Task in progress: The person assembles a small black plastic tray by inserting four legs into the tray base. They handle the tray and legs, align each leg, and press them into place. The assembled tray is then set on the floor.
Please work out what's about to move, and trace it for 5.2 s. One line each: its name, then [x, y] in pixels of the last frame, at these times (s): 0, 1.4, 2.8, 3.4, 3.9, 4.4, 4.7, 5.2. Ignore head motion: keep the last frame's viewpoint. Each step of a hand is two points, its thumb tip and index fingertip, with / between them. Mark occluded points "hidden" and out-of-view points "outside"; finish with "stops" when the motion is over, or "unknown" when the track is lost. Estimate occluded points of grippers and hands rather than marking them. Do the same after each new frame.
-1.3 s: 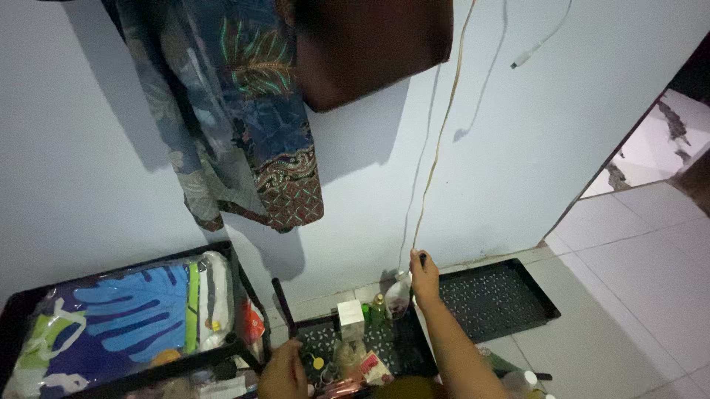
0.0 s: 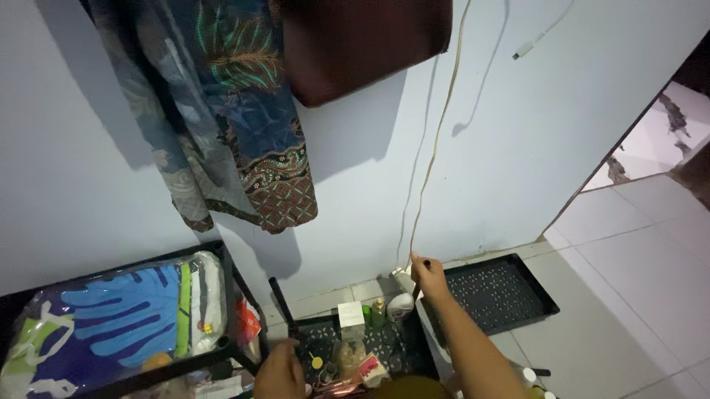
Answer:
black plastic leg: [420, 282] [427, 275] [421, 284] [418, 282] [430, 270] [497, 355] [499, 350] [499, 350]
left hand: [295, 354]/[295, 340] [294, 354]/[293, 339] [294, 353]/[294, 339] [293, 352]/[293, 339] [293, 352]/[293, 341] [291, 355]/[290, 340] [285, 372]/[294, 356] [281, 367]/[292, 352]
right hand: [415, 257]/[418, 276] [422, 261]/[422, 264] [418, 251]/[421, 272] [412, 251]/[419, 269] [429, 269]/[432, 264] [461, 343]/[452, 339] [443, 314]/[440, 307] outside/[289, 378]

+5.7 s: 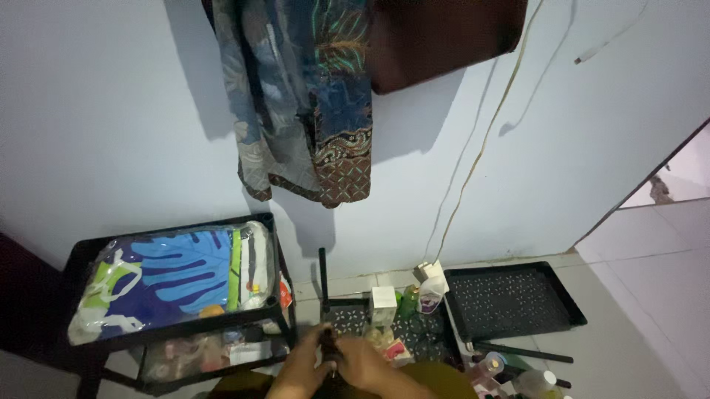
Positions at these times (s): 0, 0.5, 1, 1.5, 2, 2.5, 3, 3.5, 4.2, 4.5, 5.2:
left hand: [329, 368]/[325, 325] [335, 354]/[332, 330] [335, 363]/[332, 353] [335, 363]/[335, 351] [332, 366]/[330, 349] [328, 358]/[331, 352] [331, 360]/[336, 346] [333, 359]/[338, 337] [333, 362]/[329, 353] [335, 358]/[331, 346] [337, 361]/[340, 350]
right hand: [332, 360]/[334, 351] [323, 344]/[318, 332] [323, 343]/[331, 342] [318, 342]/[330, 331] [322, 339]/[330, 329] [327, 339]/[321, 329] [329, 334]/[334, 318] [334, 334]/[333, 328] [324, 337]/[325, 325] [325, 337]/[323, 328] [326, 341]/[325, 333]

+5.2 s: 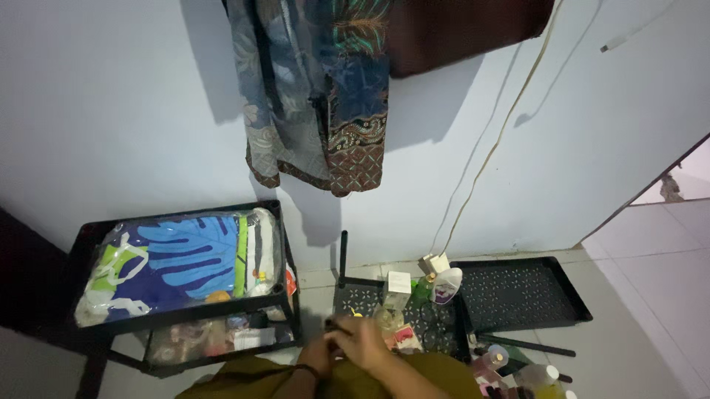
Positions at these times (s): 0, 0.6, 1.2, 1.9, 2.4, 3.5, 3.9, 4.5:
black plastic leg: [332, 336] [338, 328] [335, 331] [336, 332] [337, 329] [341, 327] [368, 310] [509, 324]
left hand: [341, 350]/[343, 340] [339, 346]/[340, 323] [335, 336]/[340, 325] [336, 350]/[333, 332] [338, 351]/[333, 325] [340, 350]/[344, 336] [338, 356]/[338, 339] [345, 365]/[334, 355]
right hand: [332, 332]/[330, 323] [338, 324]/[335, 311] [334, 328]/[334, 322] [332, 331]/[335, 322] [336, 327]/[335, 317] [339, 325]/[345, 318] [373, 295]/[380, 299] [488, 313]/[490, 306]

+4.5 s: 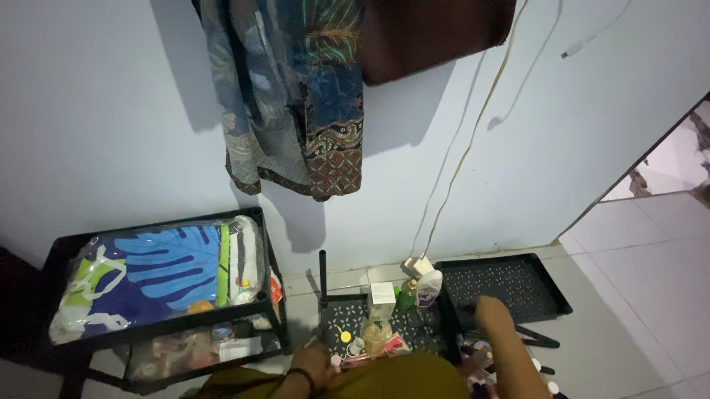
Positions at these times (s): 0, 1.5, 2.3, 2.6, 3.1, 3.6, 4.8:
black plastic leg: [323, 277] [318, 261] [321, 274] [322, 279] [327, 273] [350, 265] [513, 339]
left hand: [336, 371]/[324, 361] [328, 309]/[328, 296] [331, 306]/[317, 286] [331, 309]/[327, 299] [327, 312]/[326, 302] [318, 300]/[316, 299] [366, 324]/[367, 291]
right hand: [475, 311]/[476, 304] [326, 269]/[319, 284] [326, 270]/[319, 292] [318, 274]/[322, 294] [312, 270]/[315, 288] [333, 290]/[345, 298] [469, 337]/[468, 335]

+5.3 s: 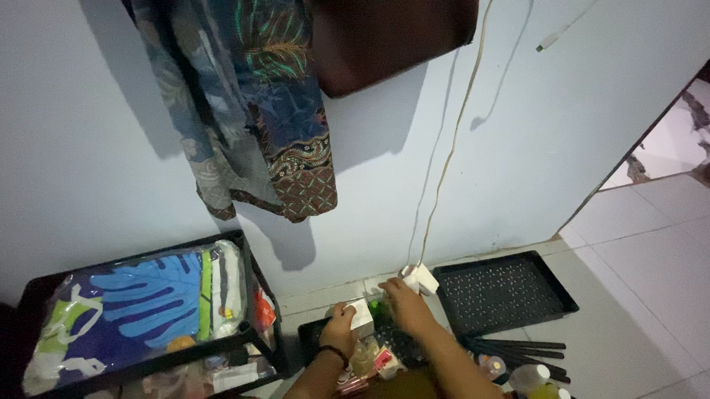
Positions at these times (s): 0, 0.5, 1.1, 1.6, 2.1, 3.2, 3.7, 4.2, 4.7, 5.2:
small white box: [359, 316] [366, 318] [434, 327] [497, 387] [504, 397] outside hidden hidden hidden outside
green bottle with gold cap: [384, 306] [394, 311] [529, 392] outside outside hidden hidden hidden hidden hidden
white lotion bottle: [409, 286] [409, 286] [409, 286] [409, 286] [409, 286] [422, 290] [426, 295] [444, 302] [519, 357] outside
left hand: [353, 336]/[352, 313] [364, 333]/[360, 305] [426, 349]/[418, 305] outside/[490, 359] outside/[501, 374] [420, 309]/[418, 277] [415, 303]/[420, 288] [424, 303]/[435, 293] [439, 357]/[441, 316] [377, 365]/[375, 337]
right hand: [391, 300]/[382, 285] [405, 310]/[399, 298] [559, 392]/[560, 385] outside outside outside/[495, 367] [500, 386]/[499, 370] [489, 383]/[482, 373] [503, 364]/[513, 355] outside

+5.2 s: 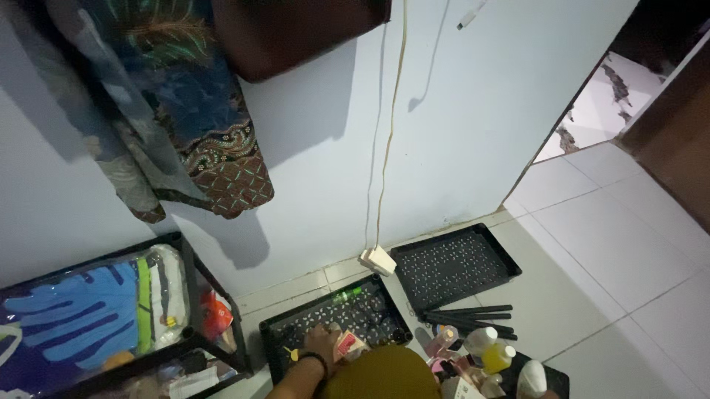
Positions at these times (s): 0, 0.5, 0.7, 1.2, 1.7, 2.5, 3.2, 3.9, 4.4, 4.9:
white lotion bottle: [531, 380] [516, 371] stops
crumpled clear plastic bag: [330, 334] [331, 334] [330, 337] [341, 310] [387, 319] [459, 338] [479, 360] [475, 373] hidden hidden
left hand: [344, 354]/[341, 327] [334, 364]/[330, 332] [333, 353]/[328, 337] [337, 314]/[335, 304] [375, 325]/[373, 312] [382, 345]/[378, 323] [310, 369]/[305, 347] [331, 367]/[326, 346] [333, 352]/[330, 348] [327, 358]/[322, 354]
right hand: [518, 388]/[533, 388] [510, 374]/[529, 377] [521, 350]/[540, 346] [431, 323]/[428, 312] [389, 325]/[392, 306] [450, 372]/[452, 348] [459, 368]/[459, 355] [481, 372]/[489, 364] [452, 355]/[459, 336] [378, 340]/[378, 324]

